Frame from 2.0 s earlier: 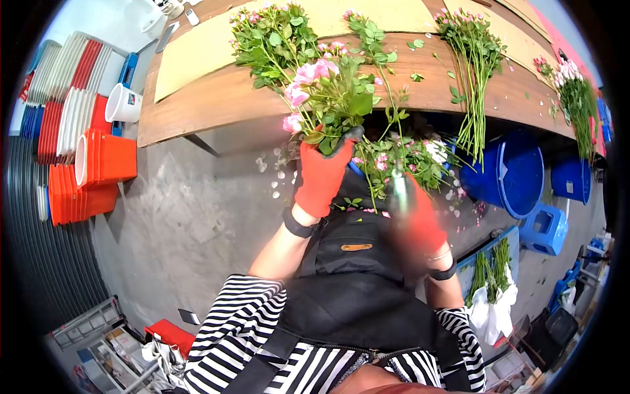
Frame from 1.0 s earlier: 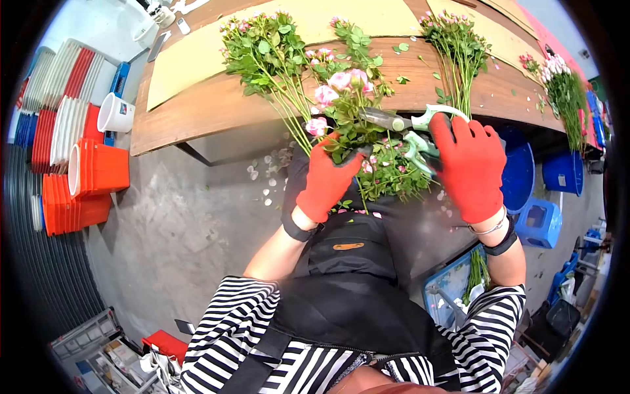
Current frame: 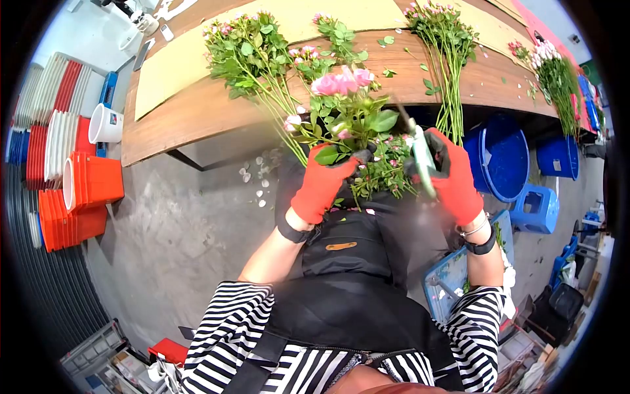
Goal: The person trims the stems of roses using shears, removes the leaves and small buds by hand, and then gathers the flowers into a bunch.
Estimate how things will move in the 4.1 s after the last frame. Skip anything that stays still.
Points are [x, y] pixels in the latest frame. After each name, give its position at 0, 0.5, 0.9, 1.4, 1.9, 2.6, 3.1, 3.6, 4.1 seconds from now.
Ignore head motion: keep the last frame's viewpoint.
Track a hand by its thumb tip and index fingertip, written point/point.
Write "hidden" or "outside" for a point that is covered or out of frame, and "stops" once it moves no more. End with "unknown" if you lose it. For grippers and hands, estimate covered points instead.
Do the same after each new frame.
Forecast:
mint-handled shears: [418, 144] [403, 154] [420, 131] [404, 161] [410, 152] [402, 155] [400, 100] [389, 72] [387, 80]
spray rose stem with open pink blooms: [344, 112] [336, 108] [341, 109] [335, 136] [342, 139] [341, 137] [323, 87] [344, 99] [370, 199]
left hand: [355, 160]/[357, 152] [356, 154]/[342, 140] [353, 158]/[342, 143] [343, 177]/[343, 152] [339, 180]/[346, 159] [344, 181]/[348, 153] [336, 133]/[327, 125] [345, 155]/[341, 135] [365, 197]/[384, 161]
right hand: [412, 176]/[422, 132] [414, 184]/[428, 140] [433, 162]/[448, 128] [422, 189]/[436, 145] [438, 175]/[439, 131] [422, 187]/[425, 145] [400, 118]/[411, 110] [388, 84]/[400, 76] [360, 172]/[343, 137]

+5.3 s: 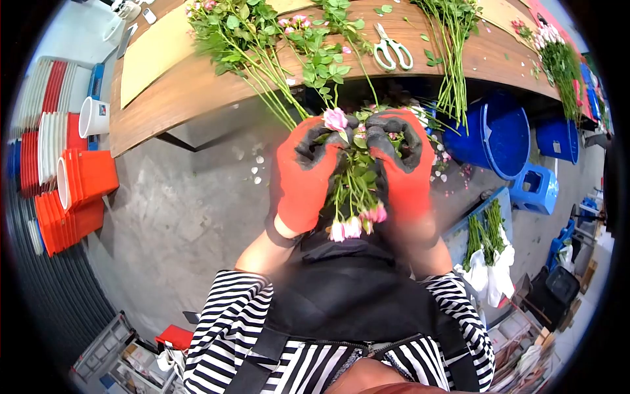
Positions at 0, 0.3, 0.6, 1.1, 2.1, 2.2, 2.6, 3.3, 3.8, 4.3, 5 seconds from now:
spray rose stem with open pink blooms: [354, 187] [340, 171] [353, 187] [361, 193] [363, 207] [362, 210] [366, 212] [368, 204] [347, 184] [362, 171] [354, 162]
left hand: [334, 144]/[330, 122] [310, 122]/[307, 105] [343, 146]/[334, 123] [347, 151]/[343, 132] [352, 167]/[363, 147] [355, 170]/[366, 150] [357, 180]/[374, 159] [352, 154]/[360, 139] [330, 123]/[334, 117] [354, 165]/[363, 128] [358, 168]/[360, 130]
right hand: [369, 144]/[376, 122] [384, 132]/[391, 114] [357, 148]/[376, 112] [366, 147]/[377, 118] [389, 167]/[381, 126] [394, 169]/[384, 134] [401, 152]/[391, 143] [375, 145]/[374, 127] [368, 207]/[365, 172] [384, 174]/[380, 137] [365, 175]/[376, 138]

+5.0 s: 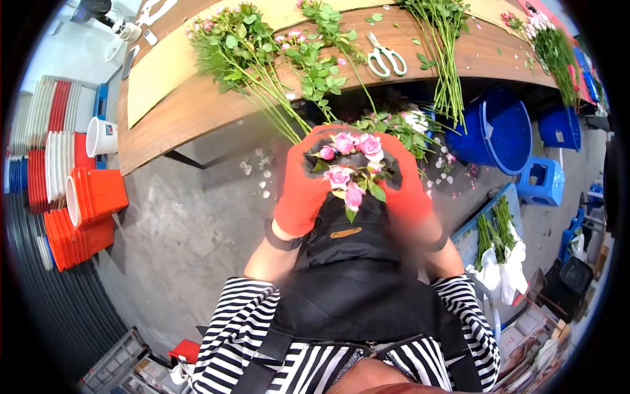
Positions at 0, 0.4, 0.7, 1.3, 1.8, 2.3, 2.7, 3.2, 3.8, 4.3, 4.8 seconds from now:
spray rose stem with open pink blooms: [351, 167] [354, 168] [355, 169] [359, 171] [365, 175] [372, 191] [371, 200] [352, 185] [359, 176] [370, 174] [372, 173]
left hand: [353, 172]/[353, 137] [354, 169]/[350, 141] [356, 168]/[345, 137] [359, 168]/[357, 142] [366, 174]/[358, 146] [369, 183]/[371, 159] [361, 193]/[378, 168] [355, 176]/[357, 151] [361, 171]/[363, 148] [367, 165]/[359, 147] [360, 166]/[355, 148]
right hand: [364, 180]/[370, 144] [377, 186]/[383, 142] [382, 168]/[387, 137] [390, 152]/[396, 123] [390, 157]/[389, 131] [396, 176]/[383, 147] [410, 154]/[395, 149] [374, 173]/[374, 143] [383, 152]/[395, 111] [375, 166]/[387, 134] [386, 153]/[384, 140]

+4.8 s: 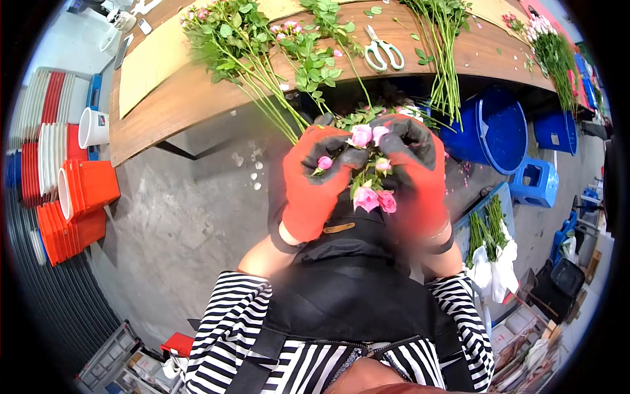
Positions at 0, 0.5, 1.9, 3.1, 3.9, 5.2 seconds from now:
spray rose stem with open pink blooms: [366, 168] [364, 172] [346, 178] [363, 142] [371, 146] [370, 161]
left hand: [354, 160]/[349, 141] [351, 163]/[349, 144] [345, 154]/[346, 142] [358, 148]/[364, 106] [364, 156]/[361, 130] [361, 168]/[371, 145]
right hand: [382, 147]/[380, 134] [370, 155]/[369, 129] [363, 157]/[368, 131] [376, 165]/[372, 119] [374, 151]/[390, 120] [404, 135]/[389, 118]

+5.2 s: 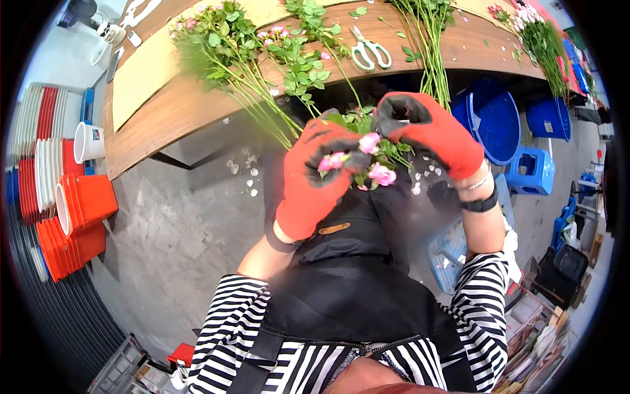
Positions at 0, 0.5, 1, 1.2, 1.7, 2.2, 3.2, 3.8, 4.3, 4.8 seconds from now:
spray rose stem with open pink blooms: [359, 159] [345, 151] [335, 142] [338, 141] [347, 143] [355, 147] [341, 148] [342, 148] [357, 158] [353, 146]
left hand: [352, 166]/[360, 143] [347, 153]/[343, 131] [329, 133]/[330, 116] [335, 137]/[335, 117] [350, 150]/[351, 122] [352, 159]/[354, 134] [346, 159]/[343, 134] [349, 153]/[345, 132] [362, 172]/[367, 152] [350, 158]/[345, 129]
right hand: [391, 131]/[376, 115] [358, 151]/[364, 122] [375, 139]/[384, 105] [354, 152]/[362, 116] [357, 149]/[360, 110] [380, 128]/[375, 111] [364, 158]/[370, 126] [375, 144]/[378, 104] [393, 145]/[401, 96] [373, 138]/[376, 119]

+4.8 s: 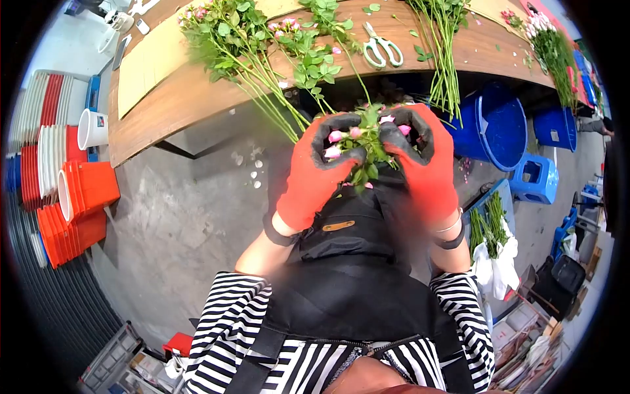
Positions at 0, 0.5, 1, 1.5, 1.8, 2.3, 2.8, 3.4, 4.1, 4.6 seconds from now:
spray rose stem with open pink blooms: [364, 144] [357, 149] [366, 158] [371, 161] [374, 157] [372, 167] [371, 176] [283, 108] [235, 27] [235, 27]
thin rose stem with small buds: [336, 26] [336, 26] [336, 26] [336, 26] [336, 26] [336, 26] [336, 26] [336, 26] [336, 26] [338, 12]
left hand: [359, 155]/[356, 126] [345, 148]/[352, 129] [353, 154]/[357, 135] [355, 160]/[362, 140] [349, 161]/[359, 139] [358, 168]/[368, 149] [363, 174]/[373, 155] [216, 87]/[231, 53] [298, 92]/[306, 80] [297, 114]/[305, 104]
right hand: [384, 137]/[389, 117] [392, 142]/[384, 125] [375, 155]/[383, 128] [380, 148]/[384, 128] [388, 141]/[391, 114] [383, 159]/[385, 126] [395, 175]/[389, 141] [366, 187]/[342, 129] [467, 58]/[483, 47] [371, 75]/[365, 73]

